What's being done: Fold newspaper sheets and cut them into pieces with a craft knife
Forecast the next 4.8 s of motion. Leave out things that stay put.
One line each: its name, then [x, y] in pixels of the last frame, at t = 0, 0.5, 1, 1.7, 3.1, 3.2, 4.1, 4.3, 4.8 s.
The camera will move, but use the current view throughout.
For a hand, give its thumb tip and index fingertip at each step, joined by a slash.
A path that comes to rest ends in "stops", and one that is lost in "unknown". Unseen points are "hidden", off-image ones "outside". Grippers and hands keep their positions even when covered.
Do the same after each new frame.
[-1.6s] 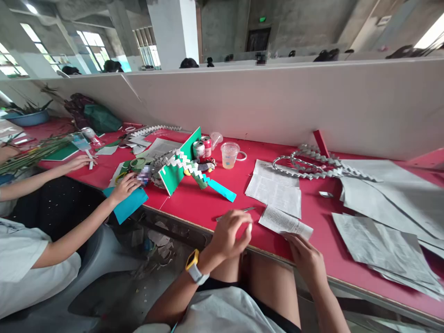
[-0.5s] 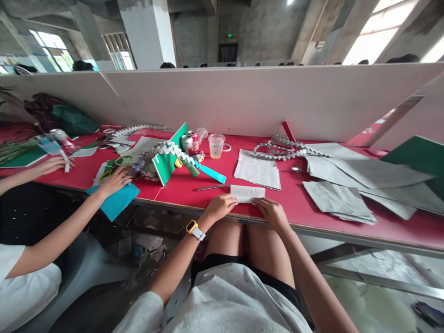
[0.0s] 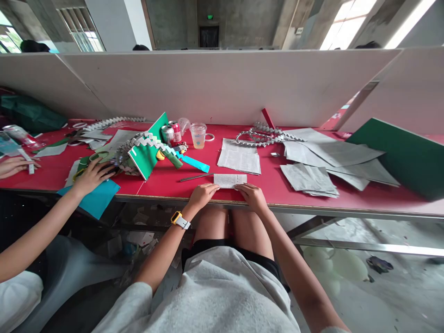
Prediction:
left hand: [217, 189]/[221, 187] [218, 190]/[220, 188] [214, 193]/[220, 192] [215, 192]/[220, 196] [217, 188]/[218, 190] [217, 188]/[219, 190] [214, 193]/[222, 176] [213, 193]/[217, 175] [214, 193]/[214, 175]
right hand: [239, 188]/[232, 189] [240, 188]/[233, 189] [241, 192]/[233, 191] [243, 194]/[232, 188] [230, 186]/[230, 187] [226, 185]/[220, 181] [233, 187]/[231, 175] [236, 185]/[233, 176] [236, 186]/[240, 175]

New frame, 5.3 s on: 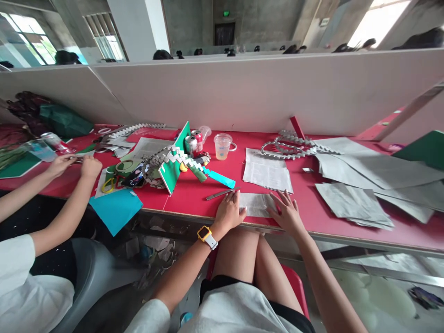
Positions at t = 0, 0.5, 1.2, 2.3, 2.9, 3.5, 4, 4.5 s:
small folded newspaper sheet: [256, 204] [254, 204] hidden [252, 212] [246, 210] [244, 207] stops
slim metal craft knife: [219, 194] [223, 191] [225, 198] [226, 203] [224, 204] [222, 200] stops
left hand: [245, 208]/[241, 190] [220, 197]/[220, 192] [215, 205]/[218, 199] [218, 207]/[221, 200] [216, 205]/[219, 200] [213, 202]/[217, 196] [212, 203]/[216, 197] [211, 204]/[214, 198]
right hand: [267, 207]/[269, 194] [268, 219]/[262, 207] unknown

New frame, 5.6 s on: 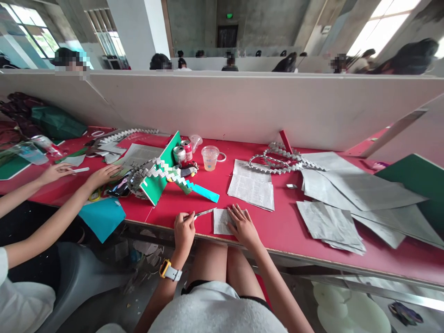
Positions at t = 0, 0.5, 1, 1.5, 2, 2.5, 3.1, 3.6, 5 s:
slim metal craft knife: [202, 214] [200, 212] [197, 211] [194, 211] [212, 219] [208, 216] [207, 214] [207, 214] [197, 207]
left hand: [191, 218]/[196, 212] [190, 217]/[193, 211] [188, 218]/[190, 213] [183, 216]/[185, 210] [203, 219]/[206, 215] [204, 218]/[207, 212] [203, 215]/[206, 211] [202, 215]/[203, 210] [187, 217]/[190, 216]
right hand: [228, 221]/[228, 208] [229, 236]/[225, 225] [235, 238]/[226, 235] [236, 215]/[237, 221] [238, 220]/[230, 217] [238, 226]/[233, 224] [234, 220]/[232, 210] [235, 221]/[233, 210] [236, 243]/[225, 231]

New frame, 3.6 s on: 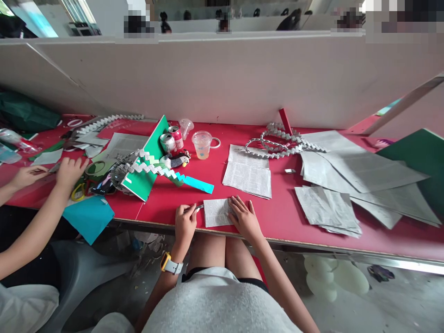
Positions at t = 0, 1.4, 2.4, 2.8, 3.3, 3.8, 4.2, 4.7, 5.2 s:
small folded newspaper sheet: [219, 213] [222, 216] [221, 203] [215, 205] [218, 201] stops
slim metal craft knife: [200, 207] [187, 202] [196, 203] [197, 220] [201, 224] [200, 221] [205, 223] stops
left hand: [195, 209]/[196, 203] [178, 213]/[182, 211] [189, 216]/[192, 208] [198, 222]/[201, 214] [200, 227]/[203, 222] [201, 222]/[205, 218] [205, 224]/[209, 219] [203, 226]/[208, 220] [203, 229]/[208, 222]
right hand: [230, 212]/[227, 200] [231, 234]/[220, 222] [233, 197]/[236, 205] [227, 193]/[223, 197] [231, 200]/[226, 193] stops

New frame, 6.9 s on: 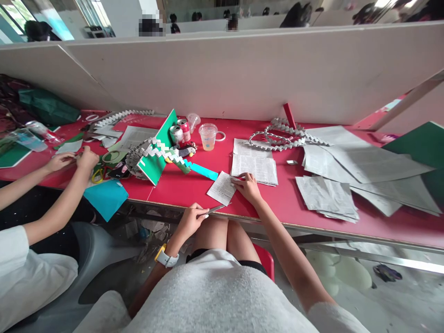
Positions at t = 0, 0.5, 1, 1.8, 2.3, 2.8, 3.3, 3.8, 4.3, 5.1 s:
small folded newspaper sheet: [223, 189] [221, 188] [229, 196] [214, 189] [230, 198] [228, 198] [240, 201] [237, 199] [229, 198] [238, 204]
slim metal craft knife: [213, 210] [191, 196] [182, 191] stops
left hand: [206, 215]/[210, 210] [183, 201]/[185, 199] [197, 193]/[193, 181] [218, 186]/[210, 179] [211, 194]/[212, 182] unknown
right hand: [234, 184]/[231, 181] [227, 203]/[224, 187] [239, 204]/[235, 202] [219, 197]/[224, 183] [238, 194]/[238, 179] [231, 198]/[227, 185] [237, 199]/[235, 186] [234, 209]/[236, 187] [236, 215]/[240, 193] [249, 207]/[246, 204]

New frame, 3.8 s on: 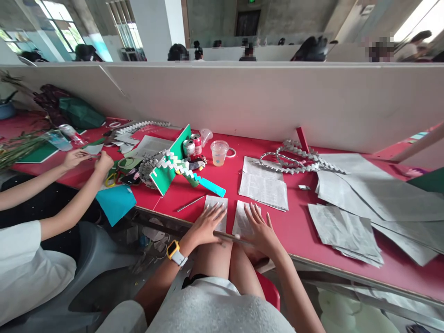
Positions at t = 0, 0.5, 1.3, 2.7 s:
small folded newspaper sheet: [244, 220] [236, 218] [246, 227] [342, 231]
left hand: [222, 236]/[229, 211] [232, 231]/[244, 220] [230, 225]/[238, 225] [202, 204]/[201, 197]
right hand: [240, 230]/[244, 207] [242, 237]/[248, 215] [256, 231]/[253, 227] [286, 204]/[301, 192]

